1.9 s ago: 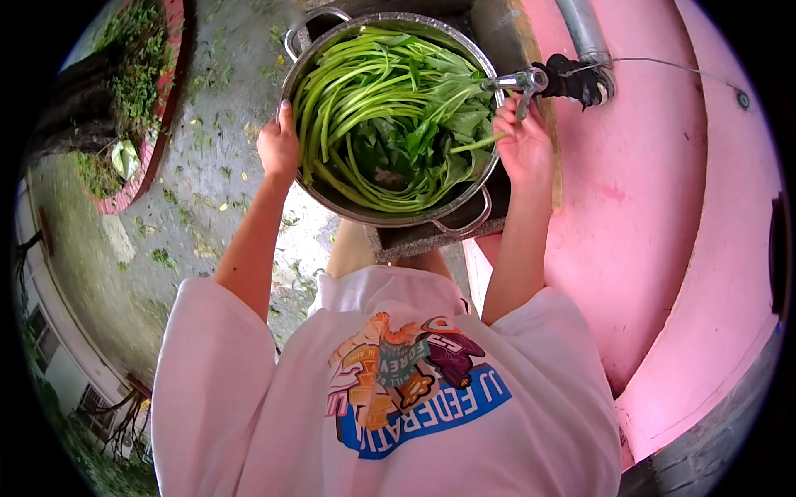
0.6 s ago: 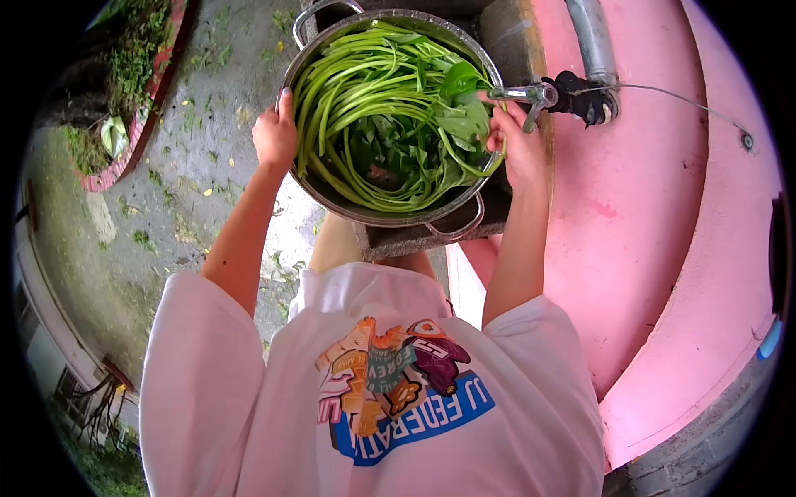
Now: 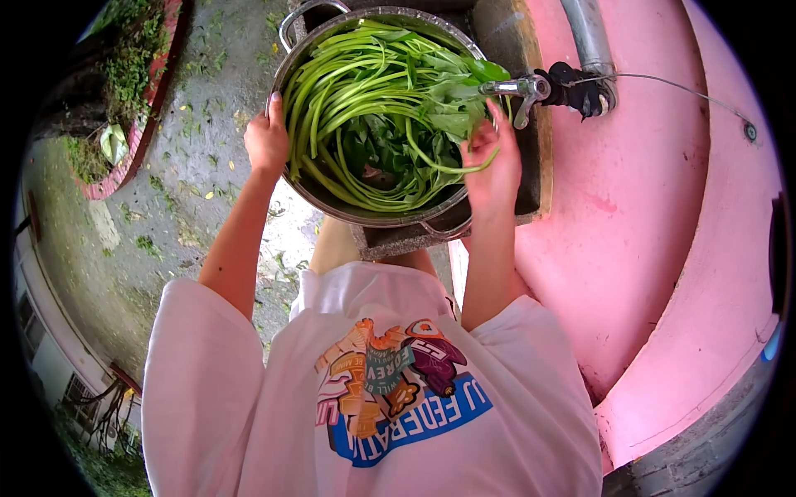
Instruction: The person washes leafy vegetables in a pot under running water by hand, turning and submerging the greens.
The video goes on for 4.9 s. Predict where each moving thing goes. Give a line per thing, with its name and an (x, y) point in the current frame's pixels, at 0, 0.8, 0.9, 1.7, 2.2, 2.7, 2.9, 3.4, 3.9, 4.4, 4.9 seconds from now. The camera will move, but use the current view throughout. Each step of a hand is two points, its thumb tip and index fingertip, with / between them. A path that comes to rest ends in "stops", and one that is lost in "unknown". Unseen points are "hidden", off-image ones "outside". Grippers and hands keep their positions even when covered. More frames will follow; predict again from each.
right hand: (508, 118)/(491, 103) (429, 190)/(431, 180) (403, 161)/(402, 148) (426, 126)/(431, 113) (456, 98)/(462, 88) (456, 107)/(465, 89) (447, 97)/(457, 75) (462, 87)/(457, 88) (444, 79)/(435, 79) (436, 87)/(437, 82) (556, 48)/(540, 50)

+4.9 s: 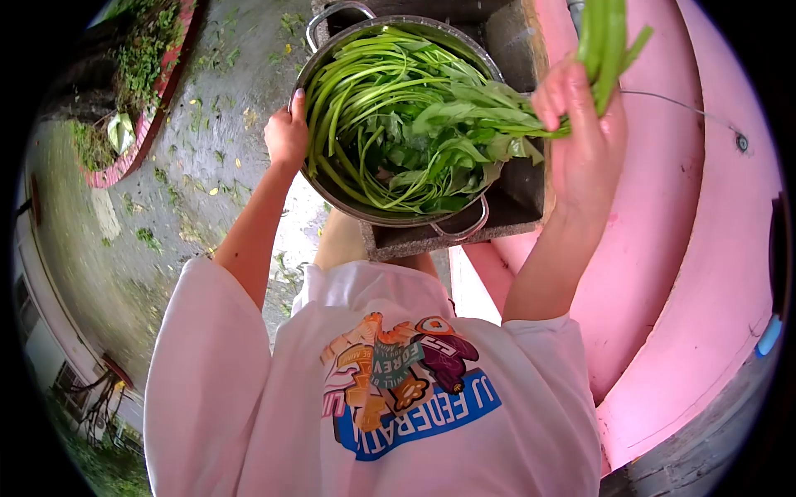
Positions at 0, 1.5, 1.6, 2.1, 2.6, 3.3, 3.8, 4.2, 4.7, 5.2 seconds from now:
bunch of long-stemmed leafy greens: (435, 118) (429, 127) (428, 128) (425, 125) (425, 125) (423, 117) (423, 119) (417, 116) stops
right hand: (573, 68)/(559, 69) (474, 199)/(463, 164) (474, 188)/(475, 167) (434, 154)/(478, 157) (466, 156)/(468, 153) (496, 117)/(494, 103) (507, 147)/(511, 132) (492, 122)/(495, 110) (483, 107)/(477, 104) (473, 111)/(480, 104)

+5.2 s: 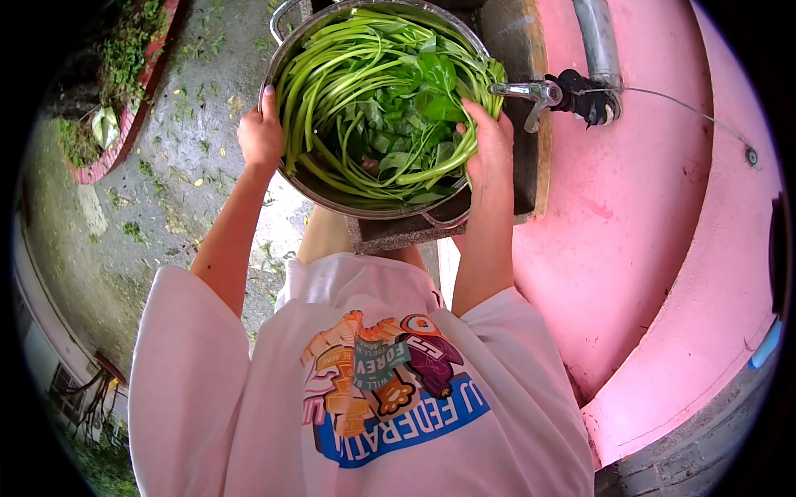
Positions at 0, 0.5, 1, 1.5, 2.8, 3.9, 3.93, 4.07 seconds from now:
right hand: (465, 101)/(472, 94) (476, 100)/(475, 95) (481, 101)/(482, 98) (478, 98)/(482, 91) (465, 126)/(469, 109) (488, 115)/(472, 116) (484, 112)/(467, 112) (443, 123)/(436, 118)

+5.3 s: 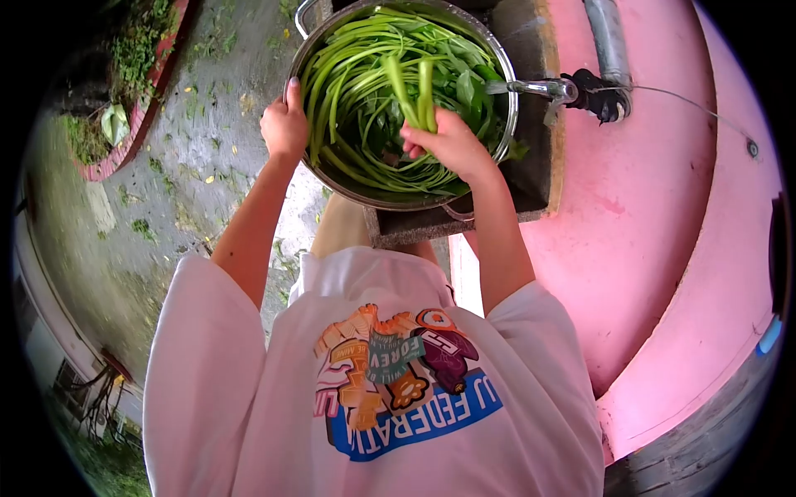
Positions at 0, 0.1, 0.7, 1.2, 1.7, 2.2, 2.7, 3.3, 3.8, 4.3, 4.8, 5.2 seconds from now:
bunch of long-stemmed leafy greens: (410, 102) (414, 99) (434, 104) (431, 103) (431, 103) (431, 104) (432, 103) (429, 103) (445, 107) (409, 97) (405, 100) (404, 101)
right hand: (404, 131)/(403, 124) (423, 110)/(419, 102) (490, 85)/(479, 73) (499, 79)/(477, 74) (501, 81)/(486, 81) (511, 88)/(494, 88) (503, 81)/(486, 87) (507, 65)/(487, 74) (503, 49)/(492, 81) (397, 144)/(406, 119) (422, 151)/(445, 122) (369, 167)/(356, 147)

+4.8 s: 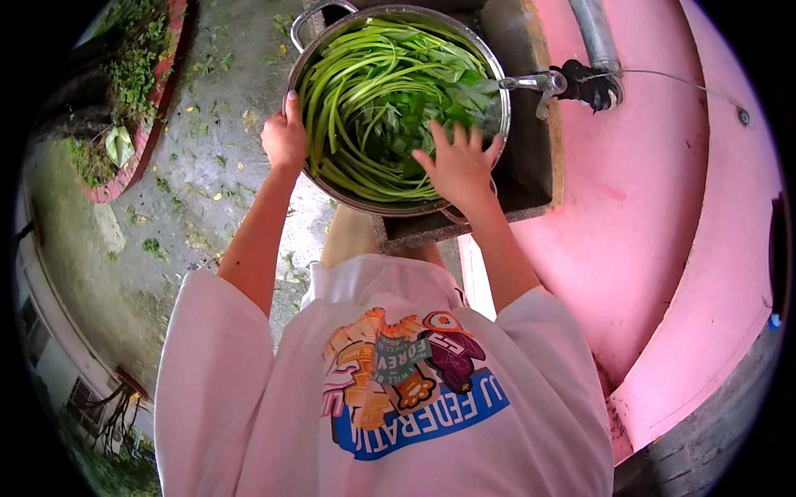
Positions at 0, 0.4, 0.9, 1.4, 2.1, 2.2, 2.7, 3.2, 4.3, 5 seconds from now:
right hand: (421, 154)/(442, 124) (371, 173)/(357, 155) (348, 176)/(352, 146) (396, 103)/(390, 89) (391, 104)/(385, 97) (392, 98)/(389, 92) (396, 94)/(400, 82) (483, 50)/(481, 41) (475, 168)/(450, 143) (454, 144)/(466, 129)

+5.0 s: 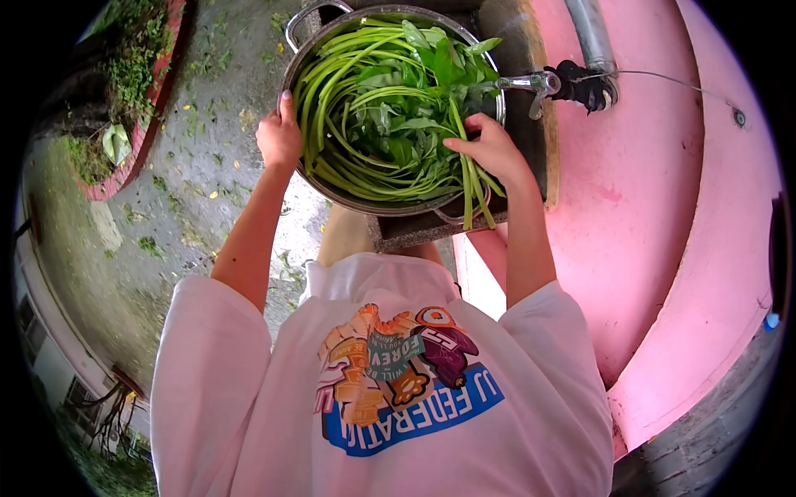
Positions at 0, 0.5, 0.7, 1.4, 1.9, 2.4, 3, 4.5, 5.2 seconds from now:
bunch of long-stemmed leafy greens: (408, 109) (408, 106) (407, 104) (408, 104) (418, 107) (413, 107) (404, 105) (424, 114) (423, 113)
right hand: (448, 144)/(460, 129) (470, 94)/(456, 98) (469, 57)/(444, 60) (462, 66)/(444, 69) (503, 130)/(476, 122) (477, 117)/(459, 118) (400, 102)/(413, 94) (508, 125)/(497, 126) (494, 135)/(486, 116)

